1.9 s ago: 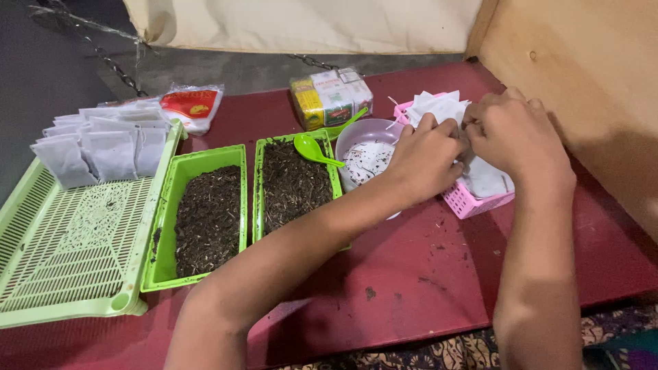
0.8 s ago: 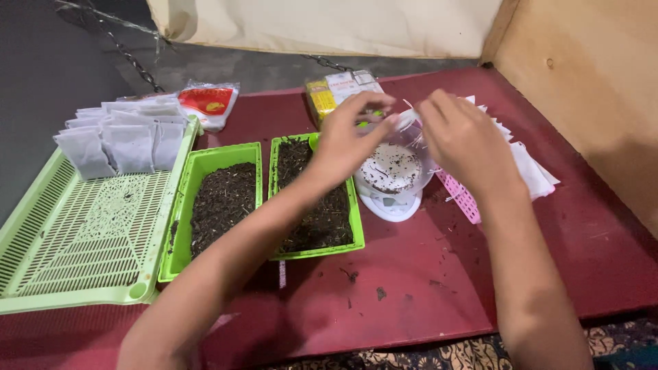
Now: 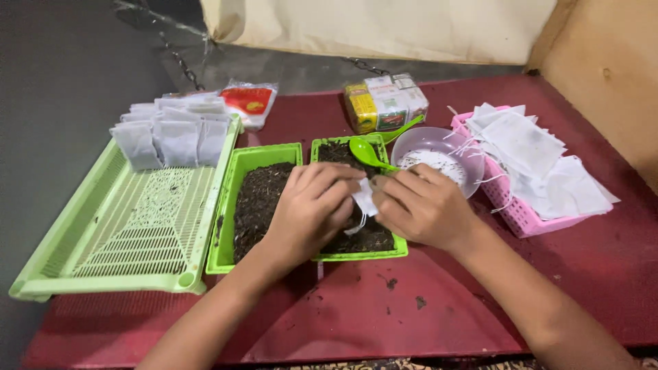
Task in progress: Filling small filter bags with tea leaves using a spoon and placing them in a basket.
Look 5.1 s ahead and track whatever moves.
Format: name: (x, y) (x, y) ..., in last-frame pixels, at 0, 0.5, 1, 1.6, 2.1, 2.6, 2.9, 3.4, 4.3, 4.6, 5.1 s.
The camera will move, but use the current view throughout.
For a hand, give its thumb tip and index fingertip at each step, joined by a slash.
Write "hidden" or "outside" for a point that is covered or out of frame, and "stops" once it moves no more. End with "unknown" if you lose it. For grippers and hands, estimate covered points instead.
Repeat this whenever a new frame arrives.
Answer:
white drawstring filter bag: (364, 197) (350, 196) (352, 206) (364, 196) (357, 186) (363, 186) (367, 198) (372, 197) (359, 198) (345, 182) (323, 165)
left hand: (354, 192)/(360, 190) (352, 199)/(358, 187) (352, 199)/(359, 192) (355, 197)/(363, 188) (360, 206)/(354, 184) (369, 202)/(362, 192) (362, 214)/(357, 199) (360, 217)/(371, 164) (358, 218)/(358, 186) (347, 194)/(353, 156) (325, 180)/(321, 139)
right hand: (368, 207)/(383, 204) (363, 194)/(358, 198) (362, 202)/(371, 195) (373, 195)/(385, 201) (379, 186)/(367, 189) (379, 189)/(376, 188) (380, 197)/(377, 195) (392, 192)/(385, 184) (378, 200)/(371, 197) (393, 186)/(393, 182) (392, 173)/(397, 178)

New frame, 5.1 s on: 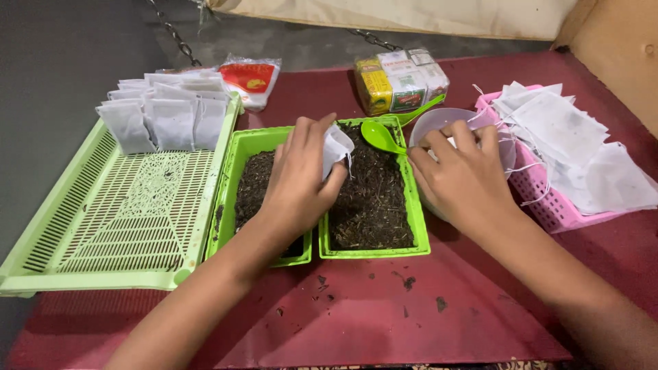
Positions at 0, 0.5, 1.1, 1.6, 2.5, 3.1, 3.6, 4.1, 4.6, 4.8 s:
white drawstring filter bag: (336, 147) (348, 157) (352, 161) (345, 154) (354, 166) (351, 167) (352, 170) (347, 169) (350, 174) (351, 173)
green plastic spoon: (385, 140) (397, 147) (395, 153) (388, 169) (392, 174) (395, 185) (390, 188) (399, 175) (407, 166) (408, 166)
left hand: (338, 165)/(334, 117) (349, 177)/(345, 123) (354, 179)/(352, 128) (348, 171)/(345, 124) (353, 187)/(356, 129) (351, 181)/(358, 138) (353, 185)/(359, 141) (350, 184)/(352, 146) (351, 192)/(353, 142) (351, 191)/(353, 140)
right hand: (415, 158)/(421, 163) (421, 166)/(407, 162) (425, 159)/(415, 157) (420, 164)/(409, 163) (414, 180)/(406, 173) (409, 183)/(413, 174) (394, 197)/(401, 184) (409, 179)/(420, 171) (418, 170)/(428, 165) (419, 169)/(427, 164)

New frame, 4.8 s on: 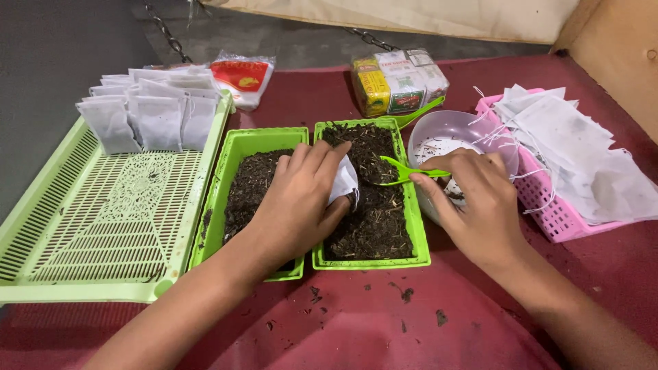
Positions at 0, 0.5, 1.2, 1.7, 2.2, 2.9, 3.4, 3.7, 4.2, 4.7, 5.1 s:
white drawstring filter bag: (344, 180) (346, 184) (347, 185) (346, 185) (346, 185) (348, 187) (352, 192) stops
green plastic spoon: (405, 173) (405, 172) (408, 171) (409, 169) (410, 169) (412, 169) (407, 177) (404, 183) (423, 167) stops
left hand: (344, 198)/(347, 145) (345, 201)/(349, 146) (346, 205)/(351, 146) (348, 205)/(346, 144) (347, 206)/(348, 145) (348, 207)/(350, 147) (357, 217)/(360, 148) (358, 216)/(363, 153) (355, 208)/(366, 147) (354, 212)/(365, 162) (356, 210)/(367, 168)
right hand: (417, 177)/(426, 172) (417, 176)/(426, 174) (427, 171)/(433, 168) (429, 169)/(433, 165) (426, 169)/(434, 168) (435, 168)/(441, 161) (435, 172)/(438, 162) (430, 177)/(431, 166) (452, 161)/(453, 155) (453, 160)/(456, 154) (458, 158)/(461, 149)

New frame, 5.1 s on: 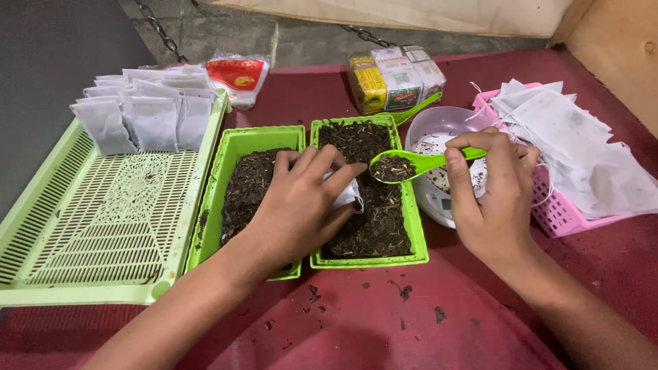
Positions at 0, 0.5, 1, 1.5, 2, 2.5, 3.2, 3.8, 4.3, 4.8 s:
white drawstring filter bag: (347, 191) (344, 191) (329, 181) (327, 175) (331, 181) (341, 191) (346, 201) (338, 172) (338, 181) (352, 199)
green plastic spoon: (422, 163) (419, 164) (381, 182) (378, 189) (394, 165) (386, 180) (368, 195) (429, 141) (379, 185) (387, 172)
left hand: (352, 208)/(362, 165) (348, 204)/(352, 148) (340, 195)/(330, 165) (341, 195)/(326, 136) (334, 200)/(337, 147) (345, 211)/(351, 148) (356, 218)/(375, 158) (340, 173)/(362, 135) (333, 180)/(372, 161) (345, 183)/(368, 168)
right hand: (454, 154)/(456, 145) (454, 155)/(455, 145) (397, 184)/(397, 182) (403, 190)/(393, 188) (433, 160)/(426, 167) (429, 172)/(411, 173) (398, 204)/(386, 188) (453, 160)/(470, 193) (403, 177)/(420, 189) (381, 207)/(384, 181)

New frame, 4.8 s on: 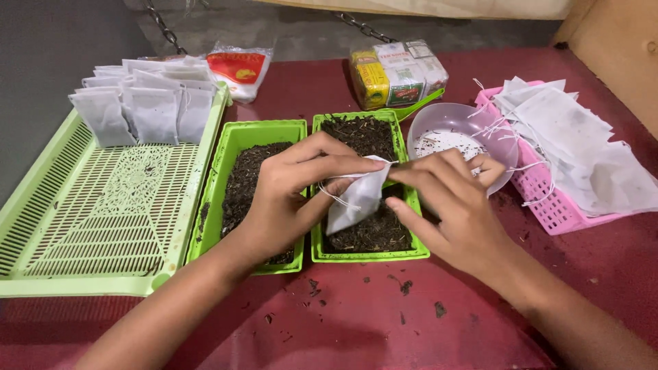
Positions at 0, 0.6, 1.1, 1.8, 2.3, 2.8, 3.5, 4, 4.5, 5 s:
white drawstring filter bag: (360, 193) (368, 189) (376, 186) (371, 203) (367, 192) (389, 170) (373, 162) (353, 138) (348, 139) (349, 147)
green plastic spoon: (394, 168) hidden hidden (386, 173) hidden hidden (415, 175) (383, 183) (383, 176) (403, 148)
left hand: (354, 177)/(378, 163) (357, 180)/(367, 141) (380, 220)/(383, 142) (382, 224)/(384, 193) (385, 220)/(379, 198) (373, 193)/(379, 159) (372, 190)/(375, 149) (349, 162)/(348, 140) (340, 166)/(341, 129) (350, 171)/(348, 147)
right hand: (388, 202)/(391, 176) (389, 201)/(402, 194) (417, 181)/(424, 185) (417, 189)/(390, 177) (391, 200)/(405, 165) (398, 190)/(404, 172) (425, 177)/(441, 129) (402, 193)/(428, 178) (416, 176)/(423, 171) (422, 157)/(440, 174)

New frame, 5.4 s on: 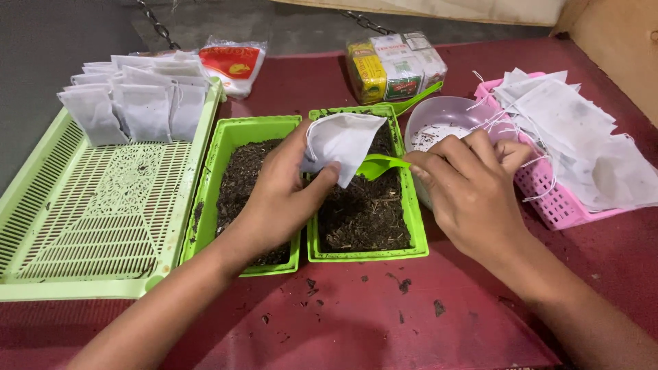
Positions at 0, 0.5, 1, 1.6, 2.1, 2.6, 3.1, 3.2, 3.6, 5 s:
white drawstring filter bag: (341, 144) (355, 140) (345, 140) (346, 145) (345, 162) (349, 164) (353, 167) (357, 170) (357, 161) (332, 163)
green plastic spoon: (383, 164) (398, 166) (382, 172) (402, 172) (449, 139) (447, 147) (436, 146) (429, 149) (416, 146) (381, 172)
left hand: (334, 165)/(337, 137) (345, 162)/(331, 146) (328, 150)/(321, 145) (326, 152)/(323, 145) (323, 150)/(322, 161) (323, 148)/(320, 166) (328, 149)/(325, 169) (334, 153)/(331, 172) (356, 179)/(355, 158) (339, 151)/(349, 149)
right hand: (426, 163)/(406, 159) (431, 158)/(422, 157) (412, 169)/(406, 165) (440, 151)/(432, 153) (512, 120)/(492, 125) (512, 126)/(490, 129) (492, 129)/(475, 132) (483, 131)/(466, 133) (452, 146)/(439, 136) outside

